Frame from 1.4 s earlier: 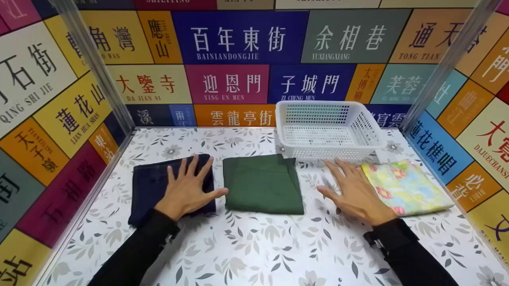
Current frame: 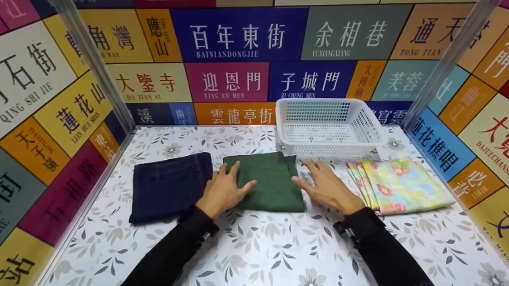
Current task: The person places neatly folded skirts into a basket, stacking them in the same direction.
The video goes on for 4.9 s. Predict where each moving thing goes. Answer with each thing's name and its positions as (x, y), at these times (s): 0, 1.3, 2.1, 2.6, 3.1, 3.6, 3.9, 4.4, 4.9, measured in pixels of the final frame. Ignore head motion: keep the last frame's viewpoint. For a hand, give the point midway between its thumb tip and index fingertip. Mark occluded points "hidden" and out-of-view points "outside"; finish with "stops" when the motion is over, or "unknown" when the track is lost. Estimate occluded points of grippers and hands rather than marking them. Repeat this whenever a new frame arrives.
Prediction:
folded green skirt: (265, 184) (267, 187) (262, 162) (275, 143) (291, 131) (305, 119) (310, 114) (313, 115) (311, 128)
left hand: (251, 167) (252, 168) (246, 145) (258, 130) (277, 121) (289, 112) (294, 108) (299, 110) (297, 117)
right hand: (303, 165) (288, 174) (284, 147) (298, 129) (316, 116) (329, 104) (334, 101) (336, 103) (338, 116)

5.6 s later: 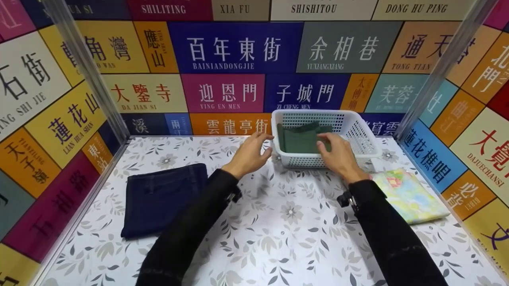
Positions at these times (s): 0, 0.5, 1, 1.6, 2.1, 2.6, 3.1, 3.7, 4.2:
folded navy denim skirt: (165, 199) (165, 199) (165, 199) (165, 199) (165, 199) (169, 199) (170, 199) (173, 199) (183, 200)
left hand: (277, 139) (261, 151) (244, 161) (213, 167) (188, 173) (149, 184) (147, 190) (149, 188) (160, 188)
right hand: (323, 136) (308, 144) (292, 153) (266, 166) (245, 176) (221, 185) (207, 190) (207, 196) (218, 190)

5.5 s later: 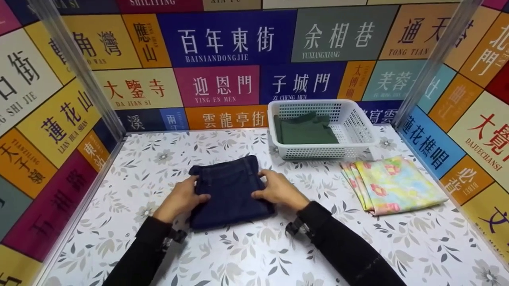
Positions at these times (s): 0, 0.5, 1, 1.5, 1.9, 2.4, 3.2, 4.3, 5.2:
folded navy denim skirt: (230, 192) (248, 191) (253, 191) (250, 188) (245, 179) (247, 161) (274, 136) (308, 117) (306, 129)
left hand: (209, 182) (227, 179) (231, 178) (228, 175) (222, 166) (222, 150) (252, 126) (288, 110) (281, 129)
right hand: (259, 182) (277, 181) (282, 179) (280, 173) (276, 165) (278, 147) (306, 123) (339, 104) (341, 120)

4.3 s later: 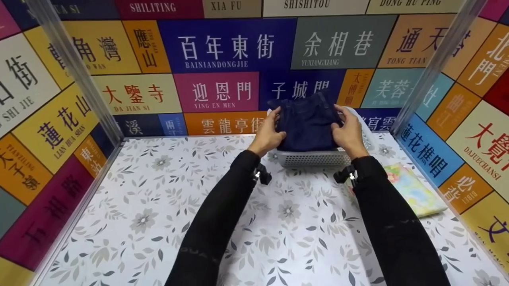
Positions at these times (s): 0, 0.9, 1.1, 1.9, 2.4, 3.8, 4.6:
folded navy denim skirt: (308, 124) (306, 136) stops
folded pastel floral skirt: (409, 190) (409, 190) (409, 190) (409, 190) (409, 190) (354, 204) (319, 207)
left hand: (287, 117) (281, 136) (276, 141) (271, 169) (284, 176) (326, 194) (301, 202)
right hand: (339, 111) (340, 127) (340, 131) (354, 155) (362, 173) (333, 184) (323, 182)

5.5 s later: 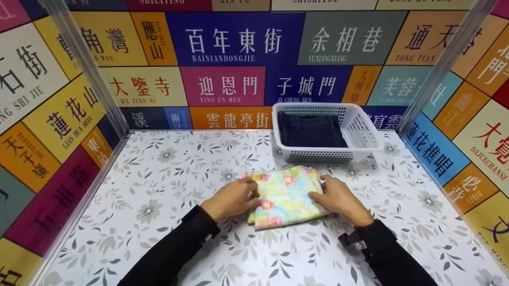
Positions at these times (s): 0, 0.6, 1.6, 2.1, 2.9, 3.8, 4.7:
folded pastel floral skirt: (287, 196) (265, 199) (265, 199) (266, 198) (268, 193) (264, 184) (265, 160)
left hand: (265, 197) (246, 196) (243, 190) (247, 186) (246, 180) (241, 170) (239, 150)
right hand: (319, 181) (297, 191) (299, 195) (296, 188) (298, 176) (297, 168) (297, 143)

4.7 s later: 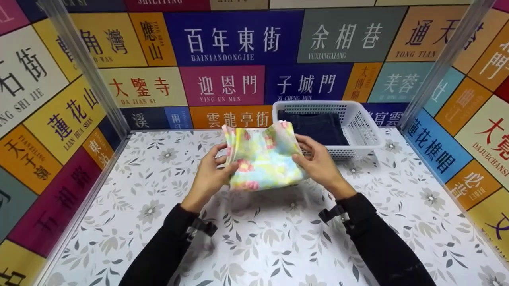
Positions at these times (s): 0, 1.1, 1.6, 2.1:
folded pastel floral skirt: (265, 159) (294, 133) (303, 126) (313, 119)
left hand: (239, 150) (271, 123) (280, 119) (289, 116)
right hand: (297, 142) (326, 121) (337, 114) (345, 106)

